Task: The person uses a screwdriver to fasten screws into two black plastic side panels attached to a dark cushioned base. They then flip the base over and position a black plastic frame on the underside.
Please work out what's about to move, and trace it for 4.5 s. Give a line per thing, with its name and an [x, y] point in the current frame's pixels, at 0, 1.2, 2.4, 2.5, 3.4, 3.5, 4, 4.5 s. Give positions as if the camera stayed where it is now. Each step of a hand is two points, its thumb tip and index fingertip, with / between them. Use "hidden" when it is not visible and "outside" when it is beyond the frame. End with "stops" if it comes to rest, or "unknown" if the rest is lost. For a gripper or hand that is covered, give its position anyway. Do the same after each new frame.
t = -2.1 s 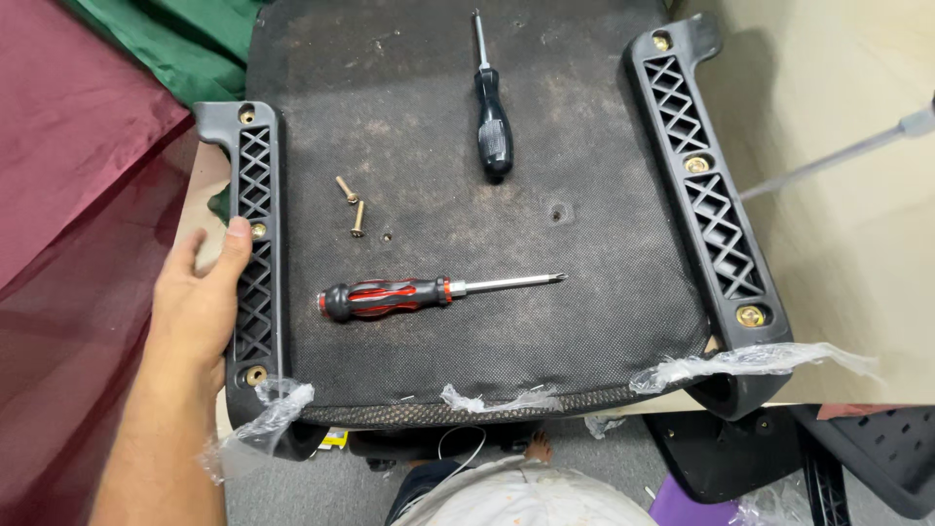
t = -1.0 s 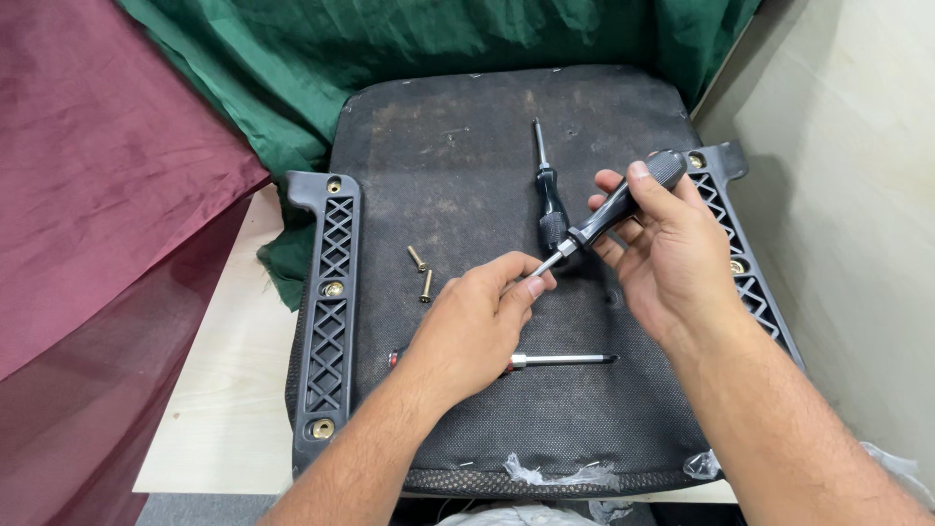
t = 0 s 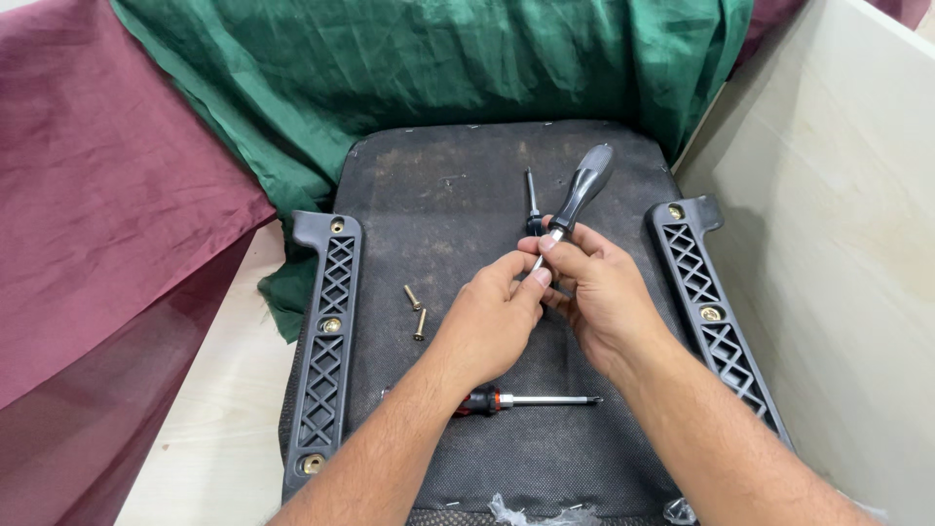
black-handled flathead screwdriver: [570, 213] [582, 41] outside outside outside outside outside hidden
left hand: [543, 273]/[546, 282] [557, 125]/[573, 154] [577, 104]/[591, 120] [580, 104]/[590, 120] [583, 110]/[582, 128] [582, 110]/[581, 128] [572, 127]/[573, 142] [491, 195]/[502, 198]
right hand: [548, 236]/[541, 227] [566, 90]/[557, 80] outside/[659, 3] outside/[662, 1] outside/[673, 1] outside/[671, 2] [662, 49]/[634, 78] [607, 210]/[595, 206]

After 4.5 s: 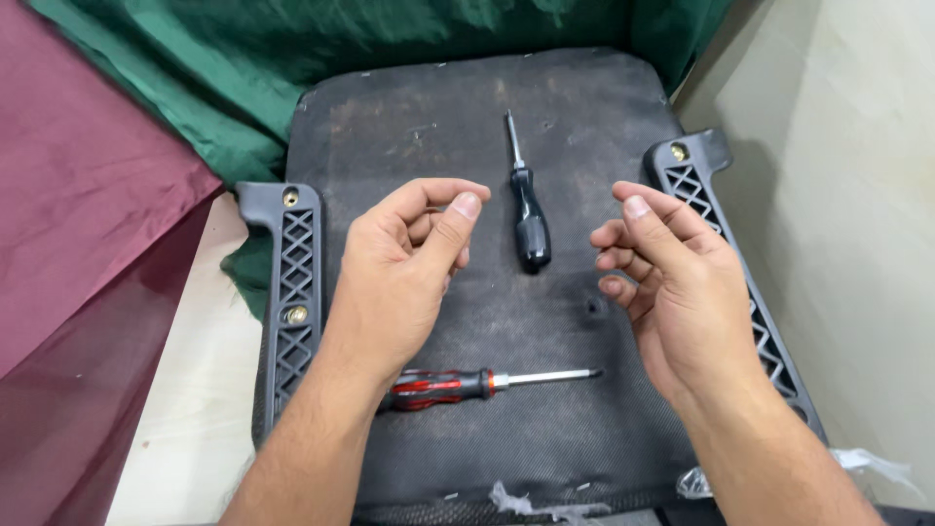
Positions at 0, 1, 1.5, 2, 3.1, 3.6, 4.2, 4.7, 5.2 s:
black-handled Phillips screwdriver: [524, 194] [515, 243] [534, 318] [593, 346] [556, 342] [374, 352] [292, 333] [188, 327] [155, 340]
red and black screwdriver: [479, 383] [479, 383] [479, 383] [463, 414] stops
black plastic lattice armrest: [294, 333] [294, 333] [294, 333] [294, 333] [294, 333] [316, 342] [326, 351] stops
brass screw: [297, 314] [297, 314] [297, 314] [297, 314] [297, 314] [297, 314] [319, 330] stops
left hand: [473, 204]/[488, 198] [347, 472]/[368, 435] [375, 509]/[357, 468] [373, 469]/[368, 430] [332, 394]/[308, 370] [288, 365]/[273, 336] [285, 364]/[289, 350] [288, 362]/[287, 346] [296, 356]/[285, 343]
right hand: [631, 207]/[612, 194] [510, 316]/[520, 267] [561, 382]/[547, 328] [581, 400]/[605, 348] [547, 398]/[567, 346] [372, 369]/[378, 337] [215, 349]/[293, 340] [121, 355]/[108, 261] [61, 361]/[24, 303]

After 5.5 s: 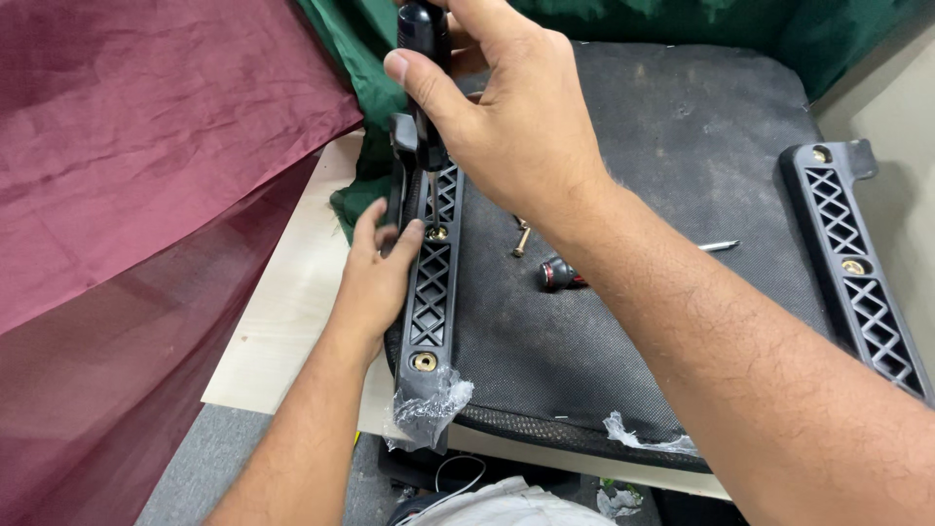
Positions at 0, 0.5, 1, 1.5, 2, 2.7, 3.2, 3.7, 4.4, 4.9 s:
black-handled Phillips screwdriver: [428, 117] [408, 111] [432, 107] [450, 111] [445, 109] [430, 132] [439, 152] [423, 158] [423, 139] [424, 133]
brass screw: [438, 234] [433, 233] [431, 232] [435, 231] [436, 232] [433, 247] [428, 262] [424, 268] [430, 259] [432, 256]
left hand: [423, 227]/[412, 203] [437, 255]/[439, 237] [439, 252]/[440, 236] [440, 252]/[442, 235] [441, 252]/[443, 235] [442, 252]/[445, 237] stops
right hand: [391, 61]/outside [372, 63]/outside [408, 61]/[426, 17] [430, 32]/outside [414, 46]/outside [401, 82]/outside [412, 83]/[431, 28] [393, 78]/[396, 15] [379, 52]/outside [390, 35]/outside

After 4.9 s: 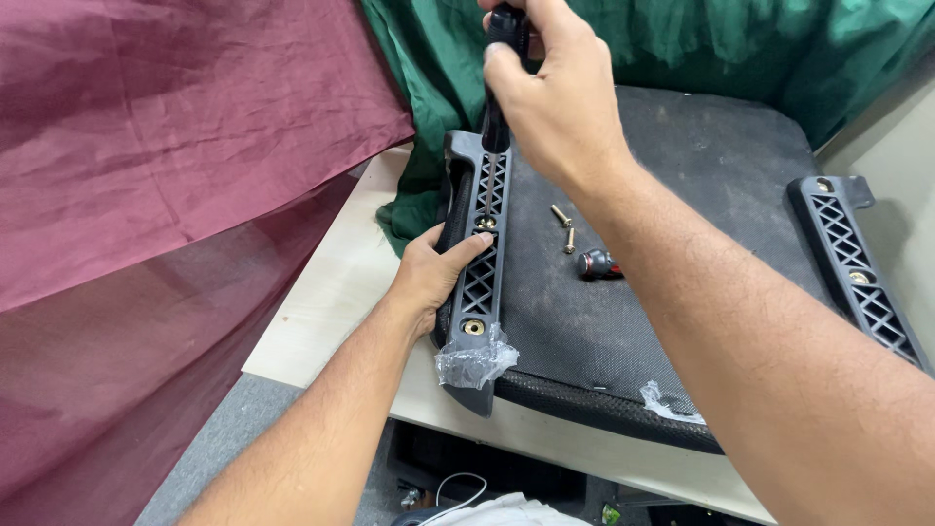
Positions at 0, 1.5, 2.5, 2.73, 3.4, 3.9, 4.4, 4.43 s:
black-handled Phillips screwdriver: [498, 114] [505, 105] [529, 109] [502, 200] [566, 205] [556, 192] [558, 199] [559, 200]
right hand: [487, 36]/[493, 0] [492, 44]/outside [510, 135]/[514, 118] [490, 220]/[498, 211] [500, 228]/[494, 215] stops

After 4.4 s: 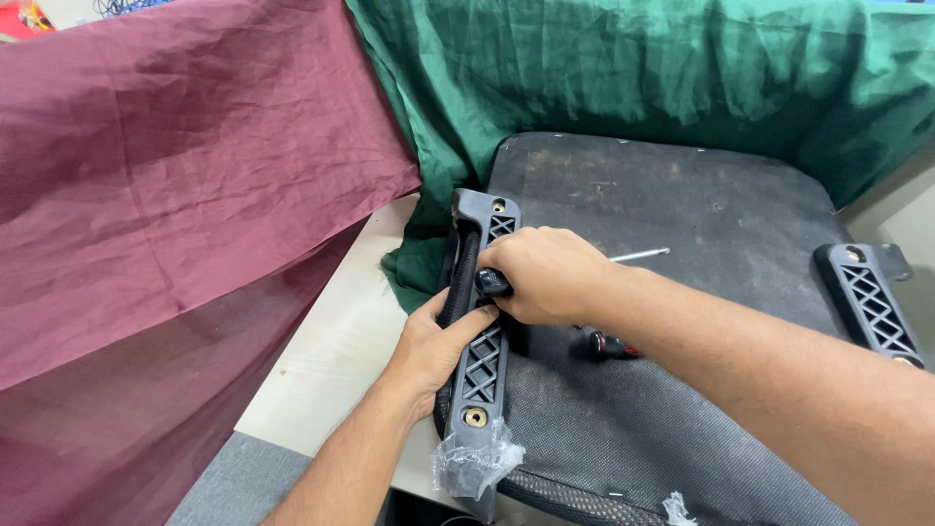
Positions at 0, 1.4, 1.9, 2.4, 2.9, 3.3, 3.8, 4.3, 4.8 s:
black-handled Phillips screwdriver: [562, 269] [567, 282] [559, 270] [561, 282] [561, 284] [561, 284] [521, 267] [456, 294] [450, 292]
left hand: [494, 308]/[494, 297] [491, 307]/[495, 298] [497, 305]/[497, 294] [496, 306]/[496, 297] [494, 305]/[495, 297] [494, 304]/[495, 297] [493, 307]/[492, 300] [496, 340]/[500, 290] [482, 312]/[492, 273]
right hand: [504, 302]/[488, 282] [499, 307]/[485, 282] [488, 281]/[481, 261] [486, 288]/[481, 272] [482, 293]/[477, 278] [484, 292]/[478, 276] [427, 288]/[410, 195] [357, 359]/[265, 273] [349, 336]/[254, 263]

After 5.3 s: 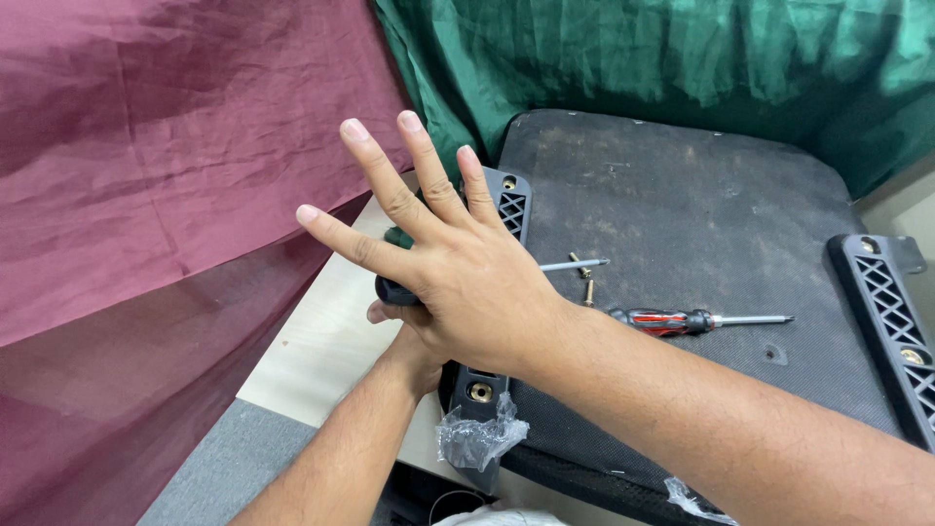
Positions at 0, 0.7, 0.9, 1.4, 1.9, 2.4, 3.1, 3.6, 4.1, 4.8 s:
black-handled Phillips screwdriver: [482, 278] [449, 88] [590, 238] [500, 198] [488, 252] [498, 251] [528, 170] [574, 254] [601, 280] [600, 292]
left hand: [500, 296]/[491, 247] [502, 288]/[505, 283] [498, 286]/[499, 277] [503, 287]/[502, 278] [498, 275]/[500, 254] [500, 278]/[505, 274] [499, 288]/[493, 281] [497, 287]/[493, 276] [497, 293]/[497, 283] [479, 278]/[487, 278]
right hand: [381, 321]/[302, 224] [418, 146]/[410, 76] [497, 263]/[473, 224] [440, 192]/[347, 85] [447, 275]/[310, 207] [446, 256]/[329, 186] [483, 144]/[410, 43] [477, 244]/[469, 218] [499, 282]/[502, 261] [501, 287]/[514, 272]

